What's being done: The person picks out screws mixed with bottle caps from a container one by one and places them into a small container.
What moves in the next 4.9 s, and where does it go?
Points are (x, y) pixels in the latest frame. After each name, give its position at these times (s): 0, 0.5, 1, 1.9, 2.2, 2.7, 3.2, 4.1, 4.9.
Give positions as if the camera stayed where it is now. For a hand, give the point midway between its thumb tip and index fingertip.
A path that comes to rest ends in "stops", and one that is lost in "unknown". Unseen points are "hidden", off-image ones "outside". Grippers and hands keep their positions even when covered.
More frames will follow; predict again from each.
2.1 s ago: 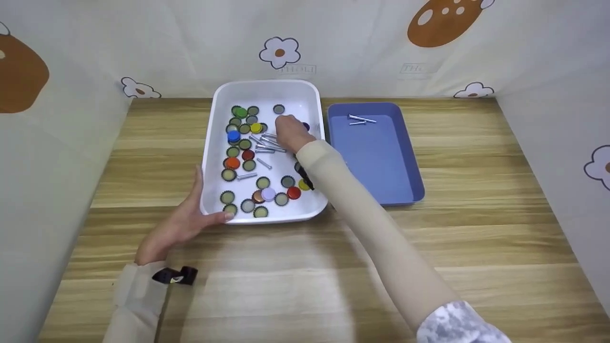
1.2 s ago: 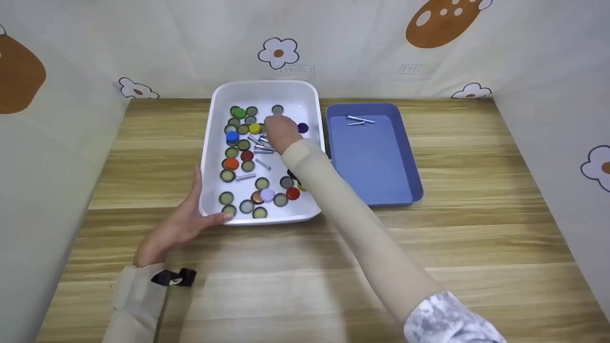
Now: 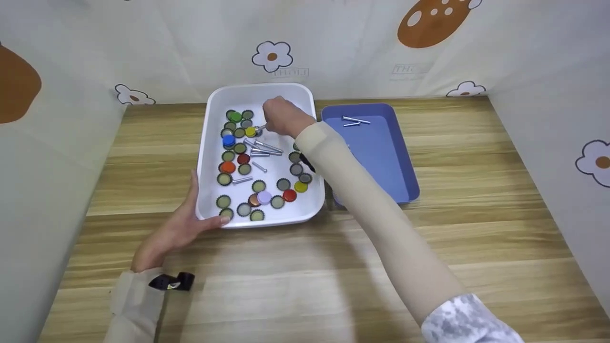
silver screw: (262, 127) (269, 121) (281, 118) (314, 111) (324, 112) (342, 120) (350, 125) (352, 131) (353, 131)
right hand: (265, 128) (270, 122) (285, 119) (319, 113) (328, 115) (346, 123) (355, 128) stops

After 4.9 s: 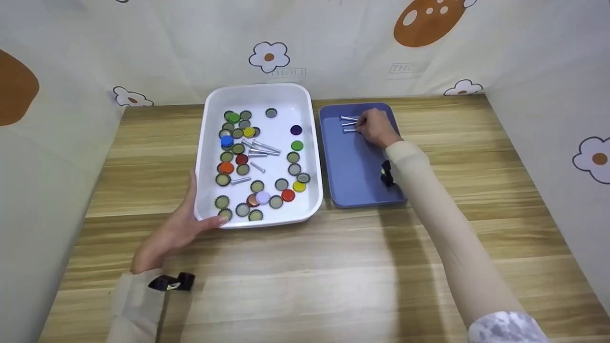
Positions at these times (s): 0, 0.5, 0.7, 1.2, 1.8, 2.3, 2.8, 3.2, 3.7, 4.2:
right hand: (355, 131) (351, 128) (348, 125) (332, 121) (319, 123) (307, 124) (286, 130) (277, 135) (265, 141) (250, 148)

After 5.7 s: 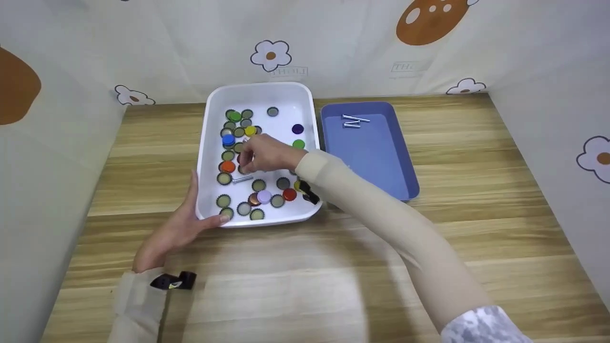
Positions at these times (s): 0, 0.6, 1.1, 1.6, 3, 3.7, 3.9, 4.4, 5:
silver screw: (242, 179) (242, 179) (242, 179) (242, 179) (245, 170) (242, 163) (243, 160) (252, 155) (270, 147)
right hand: (239, 174) (239, 178) (241, 182) (242, 184) (249, 172) (247, 164) (251, 161) (256, 154) (274, 148)

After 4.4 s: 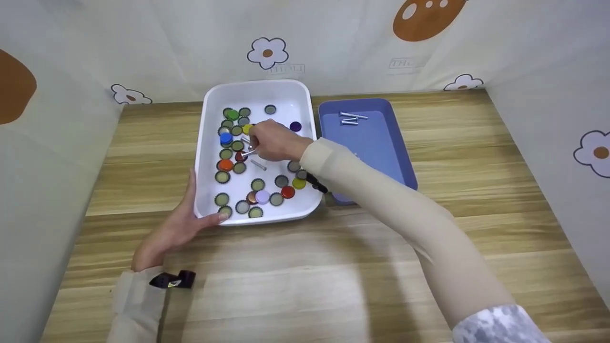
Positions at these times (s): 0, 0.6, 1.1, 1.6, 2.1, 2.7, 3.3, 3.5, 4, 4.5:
silver screw: (250, 153) (268, 145) (287, 139) (302, 131) (312, 125) (323, 120) (335, 116) (341, 117) (346, 124) (348, 128)
right hand: (254, 152) (272, 145) (290, 141) (305, 132) (317, 128) (326, 123) (338, 120) (343, 120) (348, 127) (350, 129)

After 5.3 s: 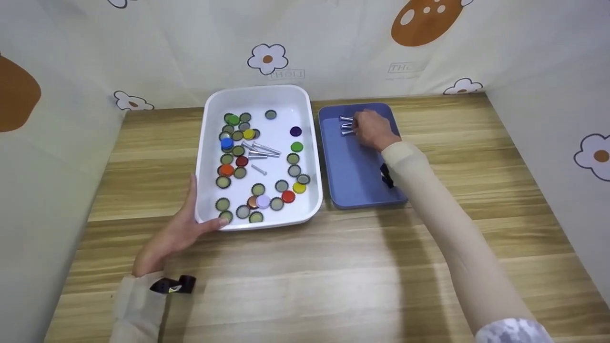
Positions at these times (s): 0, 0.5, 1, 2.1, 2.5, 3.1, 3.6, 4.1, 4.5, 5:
right hand: (353, 131) (351, 131) (353, 130) (345, 123) (341, 128) (333, 127) (325, 132) (313, 131) (304, 131) (291, 135)

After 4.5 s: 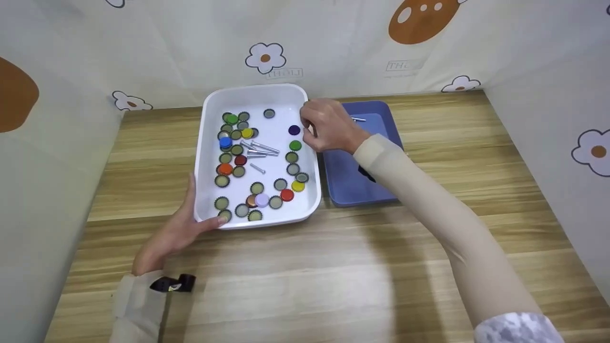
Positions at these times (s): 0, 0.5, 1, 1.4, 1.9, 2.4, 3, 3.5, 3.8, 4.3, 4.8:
right hand: (302, 130) (290, 133) (280, 136) (271, 138) (264, 143) (259, 150) (254, 160) (254, 165) (252, 167) (255, 174) (256, 171)

